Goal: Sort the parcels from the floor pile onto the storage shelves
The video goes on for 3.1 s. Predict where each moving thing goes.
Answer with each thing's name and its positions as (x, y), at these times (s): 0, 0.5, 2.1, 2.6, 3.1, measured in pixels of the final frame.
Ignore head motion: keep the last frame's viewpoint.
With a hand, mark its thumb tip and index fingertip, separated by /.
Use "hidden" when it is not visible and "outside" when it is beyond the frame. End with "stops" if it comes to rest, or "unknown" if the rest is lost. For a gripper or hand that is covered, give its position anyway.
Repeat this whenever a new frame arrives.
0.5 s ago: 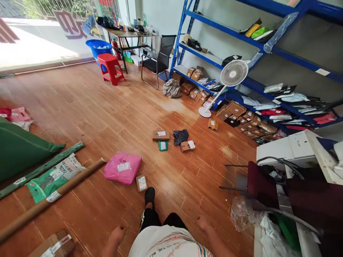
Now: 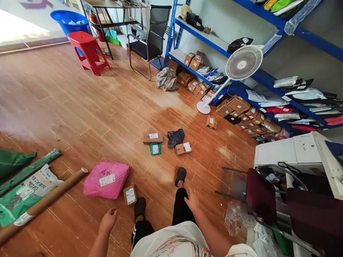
long brown cardboard box with white and blue label: (153, 137) (153, 137) (159, 148) (163, 146) (182, 141)
left hand: (116, 209)/(117, 212) (163, 170)/(160, 172) (154, 139)/(153, 143) unknown
right hand: (186, 198)/(188, 189) (195, 158)/(190, 150) (176, 147)/(175, 146) (175, 148)/(176, 145) (192, 143)/(194, 140)

